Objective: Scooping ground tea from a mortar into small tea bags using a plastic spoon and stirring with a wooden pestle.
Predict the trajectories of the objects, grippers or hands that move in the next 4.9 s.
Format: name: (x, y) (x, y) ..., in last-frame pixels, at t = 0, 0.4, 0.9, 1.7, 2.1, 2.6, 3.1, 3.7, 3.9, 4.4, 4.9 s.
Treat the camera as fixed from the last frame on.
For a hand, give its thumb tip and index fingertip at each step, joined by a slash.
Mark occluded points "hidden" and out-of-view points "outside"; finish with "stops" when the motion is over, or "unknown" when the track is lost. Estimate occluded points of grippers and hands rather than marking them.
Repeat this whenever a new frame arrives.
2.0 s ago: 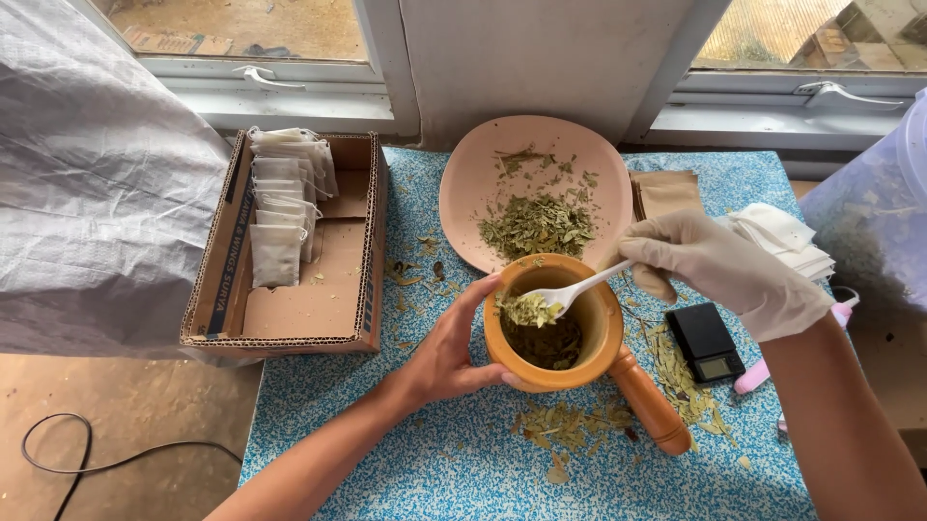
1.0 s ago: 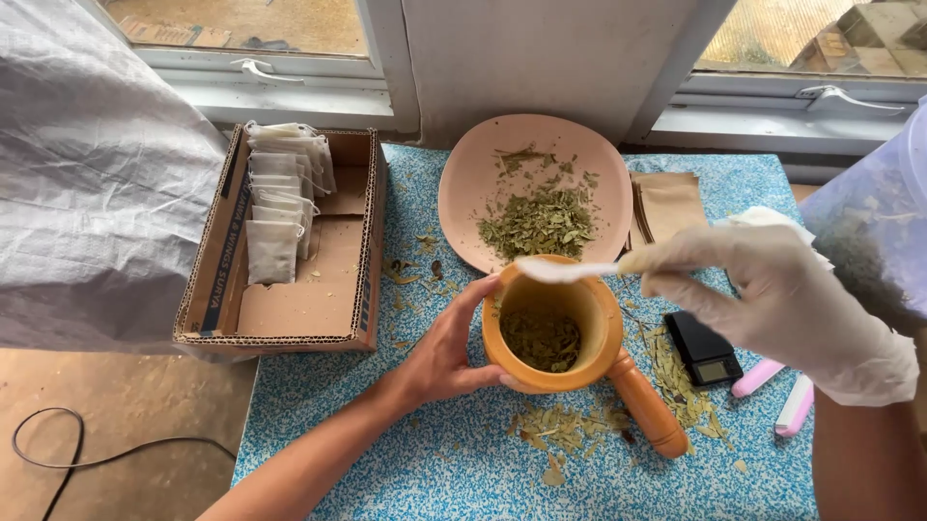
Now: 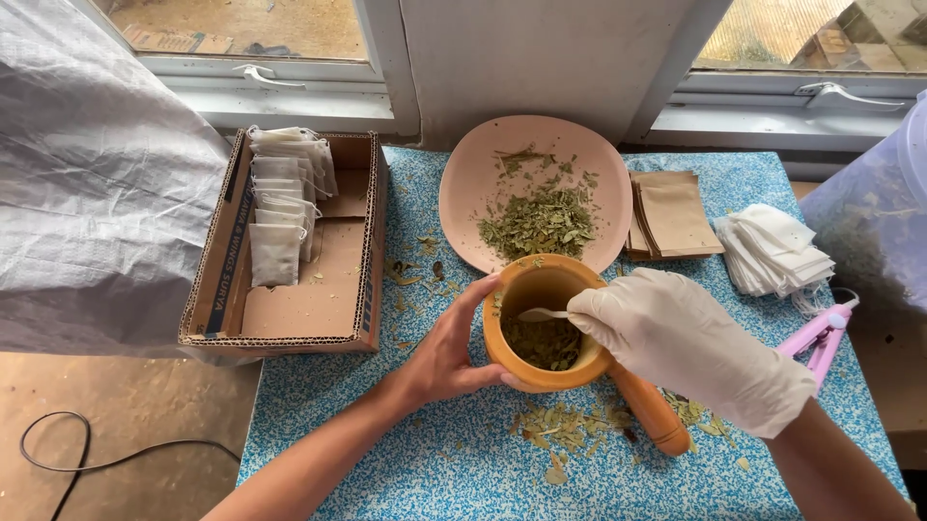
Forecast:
white plastic spoon: (556, 314) (549, 310) (556, 313) (573, 304) (568, 336) (566, 342) (564, 327) (567, 299) (560, 331) (563, 309) (565, 305)
right hand: (576, 322)/(582, 321) (557, 312)/(567, 311) (565, 326)/(561, 305) (605, 307)/(606, 319) (592, 346)/(595, 350) (593, 346)/(582, 340) (588, 327)/(577, 320) (607, 298)/(581, 294) (595, 331)/(567, 328) (603, 310)/(573, 299) (599, 297)/(576, 289)

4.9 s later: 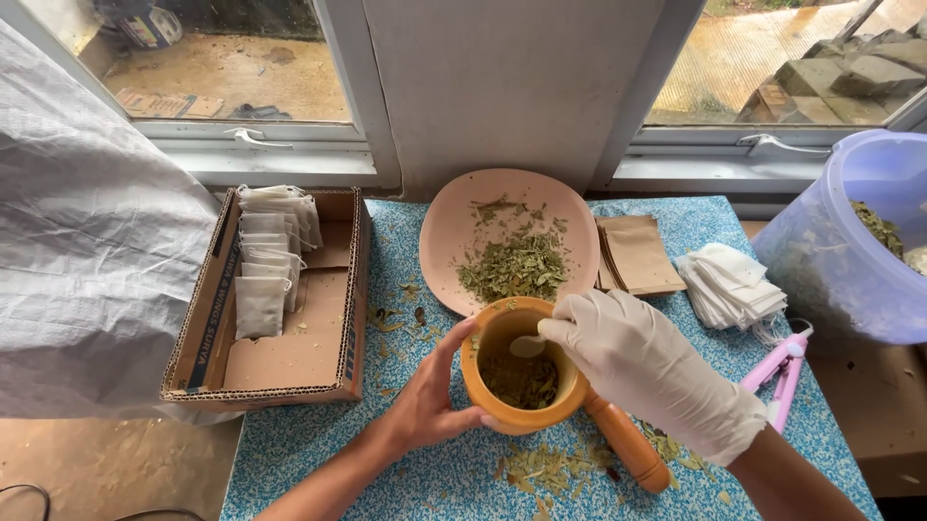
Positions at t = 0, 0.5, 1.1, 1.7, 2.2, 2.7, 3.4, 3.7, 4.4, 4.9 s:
white plastic spoon: (537, 342) (518, 348) (520, 341) (531, 372) (541, 379) (543, 376) (541, 379) (541, 358) (542, 370) (543, 378)
right hand: (567, 333)/(546, 326) (528, 339)/(503, 324) (534, 359)/(524, 350) (522, 371)/(517, 364) (534, 379)/(519, 376) (530, 372)/(531, 379) (533, 374)/(535, 379) (533, 358)/(536, 368) (533, 392)/(529, 391) (530, 381)/(529, 385)

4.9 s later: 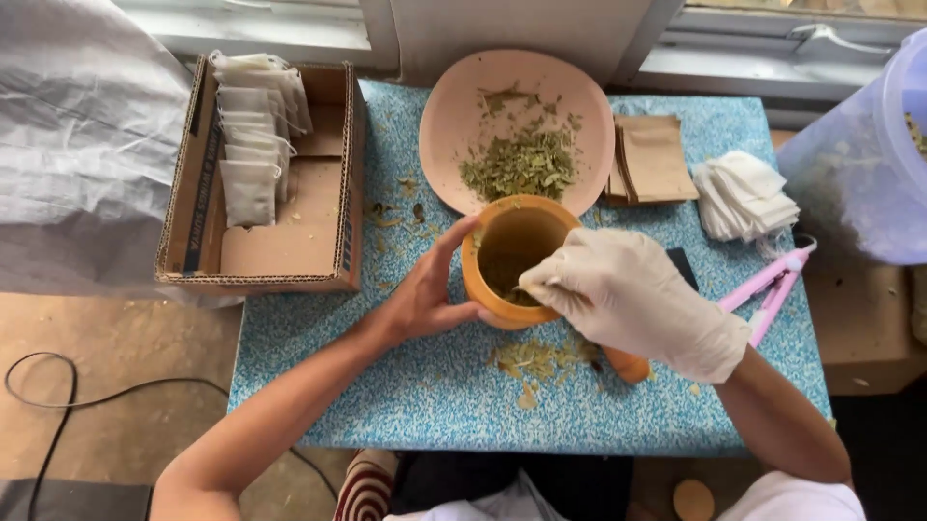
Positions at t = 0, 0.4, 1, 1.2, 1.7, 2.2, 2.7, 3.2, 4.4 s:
white plastic spoon: (547, 282) (539, 295) (541, 280) (539, 281) (542, 283) (540, 273) (536, 271) (538, 260) (619, 138)
right hand: (534, 284)/(532, 288) (532, 288)/(532, 299) (532, 280)/(529, 281) (531, 284)/(523, 278) (527, 286)/(543, 292) (531, 270)/(548, 279) (530, 266)/(526, 271) (534, 249)/(524, 269) (649, 116)/(627, 123)

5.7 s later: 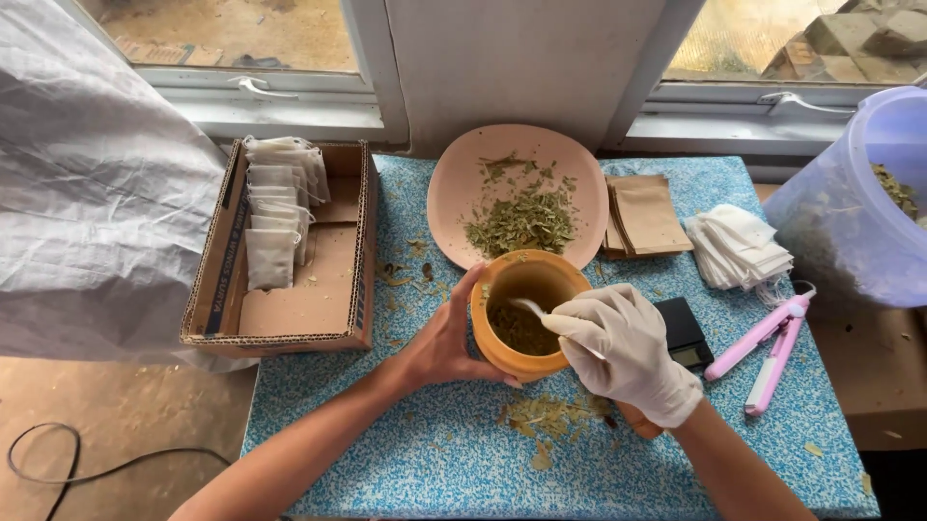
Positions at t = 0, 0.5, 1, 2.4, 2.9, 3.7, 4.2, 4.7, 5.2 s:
white plastic spoon: (545, 318) (542, 297) (519, 291) (550, 324) (544, 331) (554, 277) (578, 240) (582, 199) (566, 284)
right hand: (565, 329)/(547, 323) (525, 298)/(525, 298) (508, 285)/(516, 289) (536, 324)/(535, 336) (529, 338)/(543, 344) (558, 247)/(546, 259) (603, 199)/(586, 214) (587, 195)/(569, 192) (564, 284)/(553, 283)

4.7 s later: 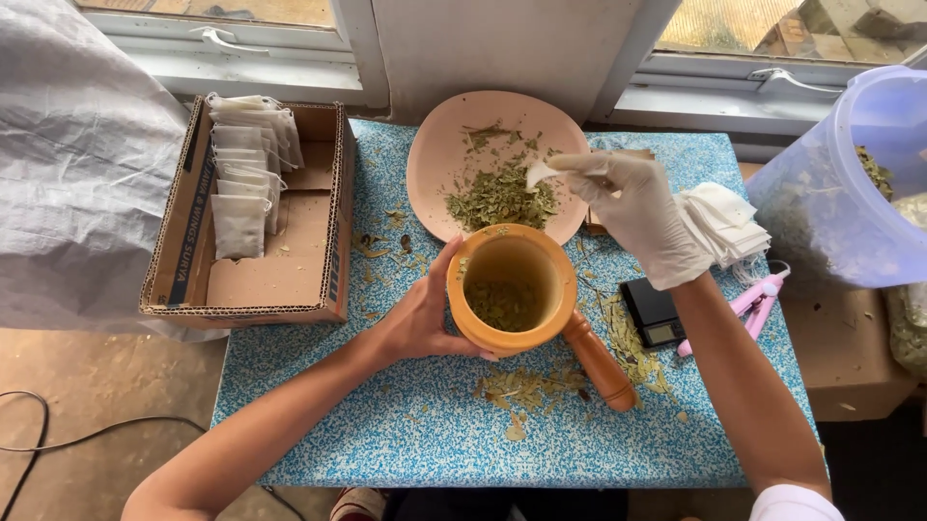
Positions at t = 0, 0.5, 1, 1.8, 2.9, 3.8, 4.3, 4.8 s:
white plastic spoon: (562, 171) (540, 258) (546, 283) (517, 266) (575, 165) (505, 310) (513, 305) (502, 293)
right hand: (567, 166)/(549, 162) (538, 257)/(526, 257) (528, 288)/(515, 290) (529, 243)/(514, 250) (602, 138)/(591, 141) (491, 304)/(474, 308) (505, 307)/(510, 311) (503, 276)/(497, 283)

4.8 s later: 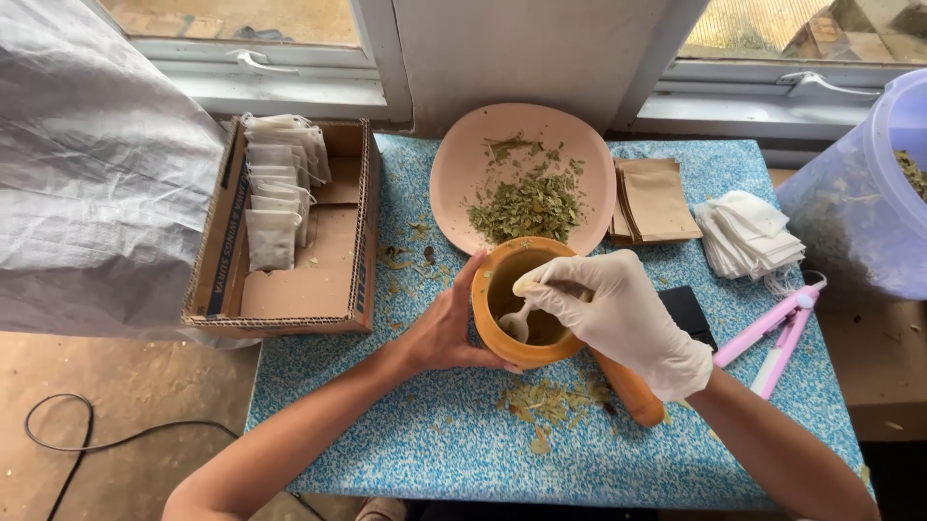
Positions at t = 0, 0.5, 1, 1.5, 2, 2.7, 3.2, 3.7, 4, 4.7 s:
white plastic spoon: (527, 305) (542, 278) (551, 258) (578, 215) (588, 175) (553, 255) (535, 326) (540, 308) (522, 306) (545, 280)
right hand: (528, 289)/(521, 296) (551, 240)/(541, 244) (560, 221)/(553, 231) (621, 169)/(603, 178) (626, 156)/(614, 156) (576, 236)/(563, 235) (524, 330)/(510, 331) (536, 307)/(536, 310) (516, 306)/(526, 315) (543, 236)/(538, 243)

